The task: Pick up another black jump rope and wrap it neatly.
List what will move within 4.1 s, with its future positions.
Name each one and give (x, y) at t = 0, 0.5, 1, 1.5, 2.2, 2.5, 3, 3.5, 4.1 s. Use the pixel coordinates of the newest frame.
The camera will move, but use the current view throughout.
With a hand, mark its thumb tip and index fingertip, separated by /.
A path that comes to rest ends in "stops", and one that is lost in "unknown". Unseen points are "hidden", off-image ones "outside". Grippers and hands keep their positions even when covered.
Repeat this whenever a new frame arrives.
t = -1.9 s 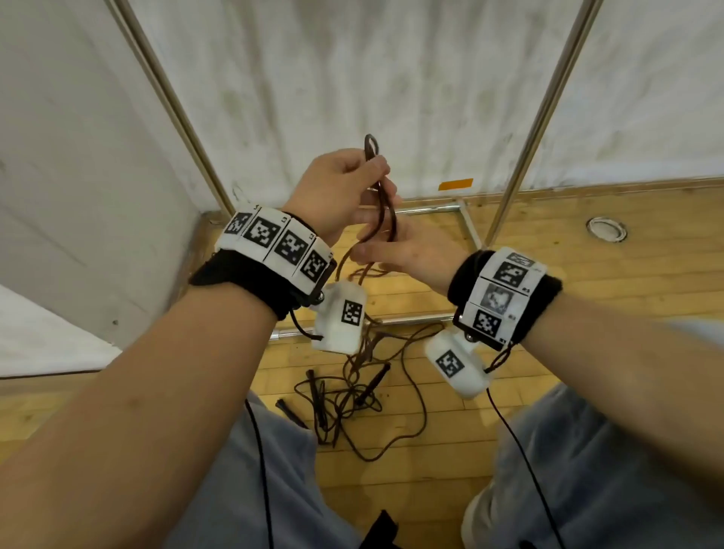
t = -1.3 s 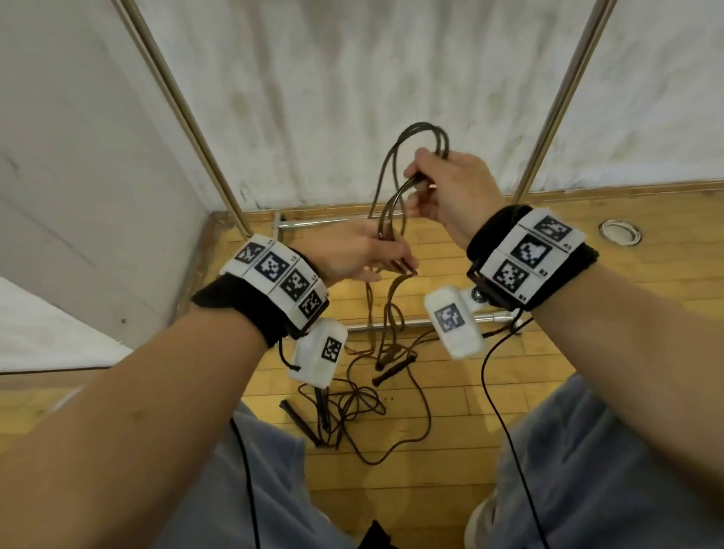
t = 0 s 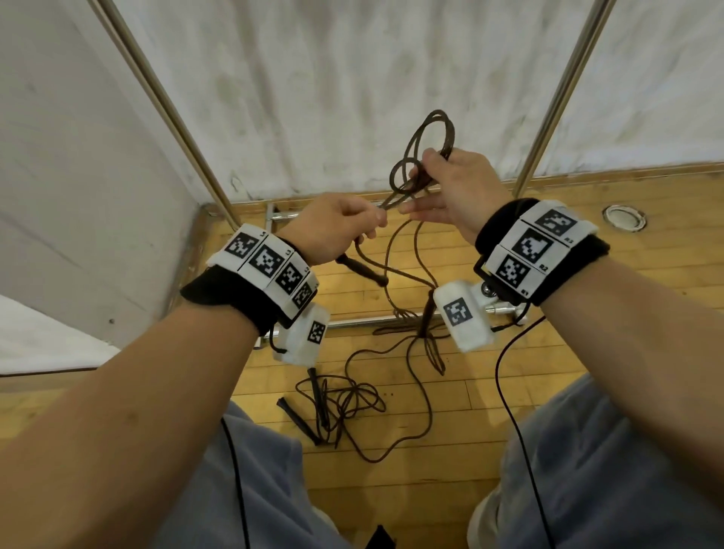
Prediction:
dark jump rope with black handles: (398, 201) (398, 195) (396, 190) (393, 202) (361, 224) (348, 219) (367, 229) (376, 181) (402, 153)
left hand: (383, 212)/(386, 227) (370, 187)/(382, 199) (366, 224)/(352, 245) (363, 240)/(363, 252) (369, 196)/(360, 223) (360, 239)/(363, 225) (384, 242)/(388, 243) (364, 209)/(365, 208) (392, 177)/(384, 163)
right hand: (424, 149)/(411, 169) (435, 138)/(420, 160) (468, 117)/(445, 140) (505, 96)/(483, 117) (369, 238)/(360, 199) (364, 207)/(368, 232) (371, 215)/(389, 238) (415, 131)/(420, 171) (459, 84)/(471, 133)

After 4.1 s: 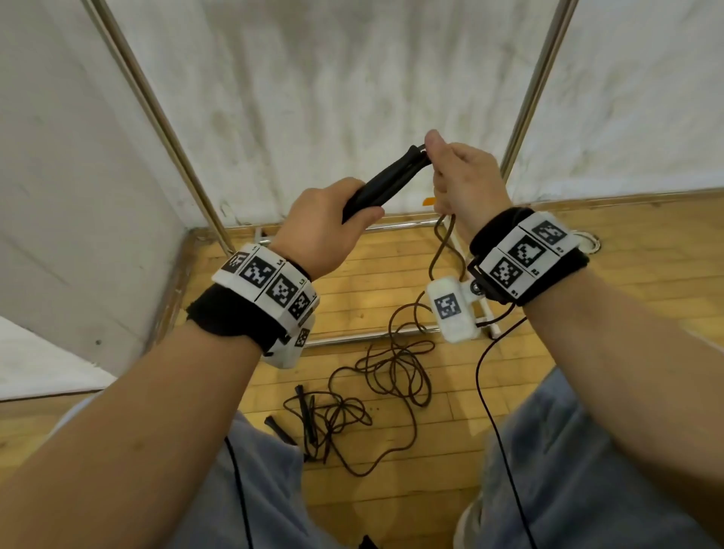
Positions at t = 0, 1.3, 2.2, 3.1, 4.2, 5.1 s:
dark jump rope with black handles: (385, 183) (331, 166) (303, 154) (353, 234) (330, 185) (336, 201)
left hand: (377, 203)/(370, 192) (341, 169)/(343, 174) (314, 158)/(324, 163) (371, 250)/(344, 261) (330, 187)/(317, 193) (331, 206)/(318, 205)
right hand: (429, 131)/(440, 168) (373, 208)/(365, 231) (331, 241)/(341, 259) (366, 204)/(376, 219) (335, 244)/(345, 269) (358, 240)/(367, 260)

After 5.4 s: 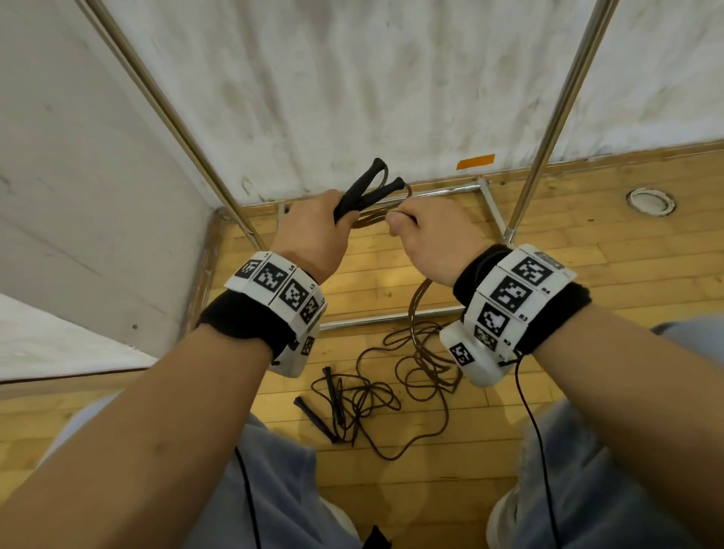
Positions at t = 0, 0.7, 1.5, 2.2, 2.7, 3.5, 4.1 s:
dark jump rope with black handles: (360, 199) (382, 220) (364, 151) (357, 178) (379, 225) (394, 183) (374, 150)
left hand: (353, 204)/(345, 202) (358, 241)/(358, 223) (363, 167)/(339, 151) (356, 184)/(344, 181) (389, 239)/(379, 226) (393, 193)/(381, 199) (378, 156)/(361, 156)
right hand: (389, 205)/(392, 230) (382, 188)/(410, 214) (377, 181)/(376, 220) (372, 202)/(394, 235) (385, 188)/(395, 214) (403, 187)/(396, 199) (367, 203)/(360, 214)

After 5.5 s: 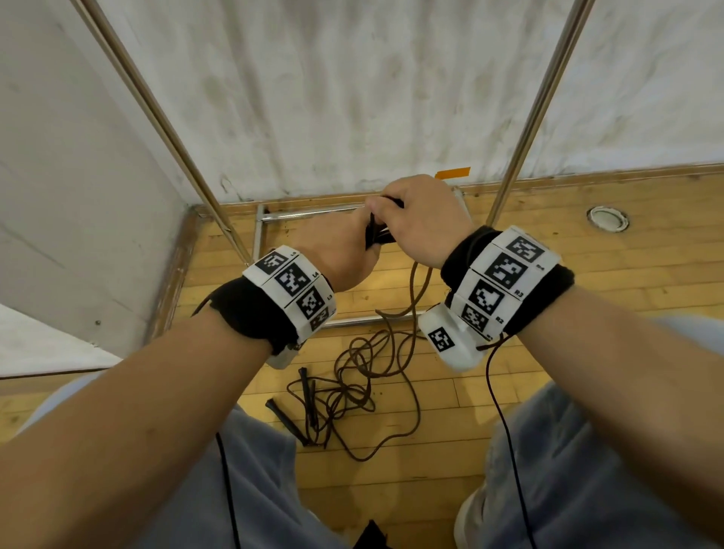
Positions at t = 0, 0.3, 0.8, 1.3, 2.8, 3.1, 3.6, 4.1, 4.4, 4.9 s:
dark jump rope with black handles: (379, 230) (385, 232) (372, 169) (366, 165) (387, 201) (359, 163) (387, 168) (304, 153) (335, 205) (393, 238)
left hand: (377, 234)/(369, 217) (374, 233)/(370, 229) (371, 178)/(353, 169) (367, 168)/(359, 162) (391, 212)/(381, 206) (365, 165)/(353, 157) (391, 172)/(382, 178) (313, 160)/(293, 144) (338, 217)/(329, 196) (407, 250)/(387, 240)
right hand: (372, 189)/(388, 220) (382, 182)/(407, 207) (380, 192)/(370, 201) (353, 220)/(343, 232) (400, 174)/(390, 185) (373, 186)/(363, 196) (378, 211)/(372, 223) (350, 207)/(352, 232) (358, 211)/(372, 226) (382, 179)/(404, 201)

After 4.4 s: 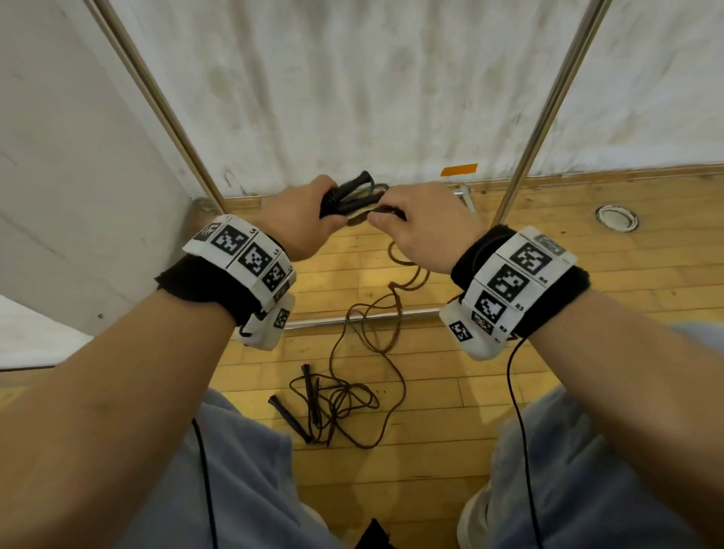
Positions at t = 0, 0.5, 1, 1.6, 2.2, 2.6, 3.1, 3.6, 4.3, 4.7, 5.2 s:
dark jump rope with black handles: (344, 200) (403, 236) (383, 175) (360, 148) (345, 160) (353, 209) (395, 229) (375, 161) (328, 159) (347, 220) (397, 238)
left hand: (346, 213)/(337, 191) (417, 248)/(396, 237) (399, 185)/(376, 182) (376, 154)/(358, 143) (348, 176)/(333, 149) (345, 222)/(337, 202) (405, 240)/(394, 232) (384, 164)/(368, 171) (339, 169)/(312, 149) (342, 234)/(336, 218) (410, 257)/(394, 242)
right hand: (368, 208)/(382, 223) (393, 174)/(415, 197) (403, 191)/(392, 206) (374, 197)/(371, 212) (378, 201)/(375, 217) (370, 219)/(373, 232) (398, 175)/(405, 196) (366, 207)/(363, 200) (378, 198)/(378, 217) (373, 222)/(378, 237) (402, 178)/(408, 206)

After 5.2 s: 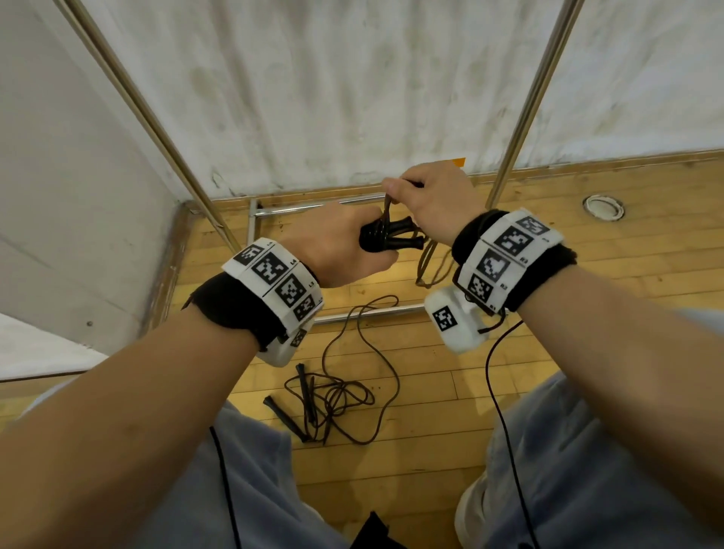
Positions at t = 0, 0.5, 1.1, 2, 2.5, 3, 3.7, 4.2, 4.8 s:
dark jump rope with black handles: (382, 234) (359, 175) (346, 173) (373, 236) (379, 216) (360, 178) (329, 194) (360, 225) (364, 194)
left hand: (396, 252)/(380, 238) (384, 187)/(356, 176) (366, 187)/(341, 160) (378, 252)/(378, 226) (393, 225)/(394, 208) (375, 183)/(355, 173) (333, 196)/(319, 173) (364, 231)/(364, 219) (379, 199)/(374, 199)
right hand: (385, 174)/(392, 202) (382, 182)/(376, 199) (370, 206)/(362, 220) (377, 187)/(391, 215) (381, 164)/(387, 199) (379, 194)/(372, 213) (348, 239)/(364, 258) (371, 194)/(382, 222) (379, 171)/(366, 179)

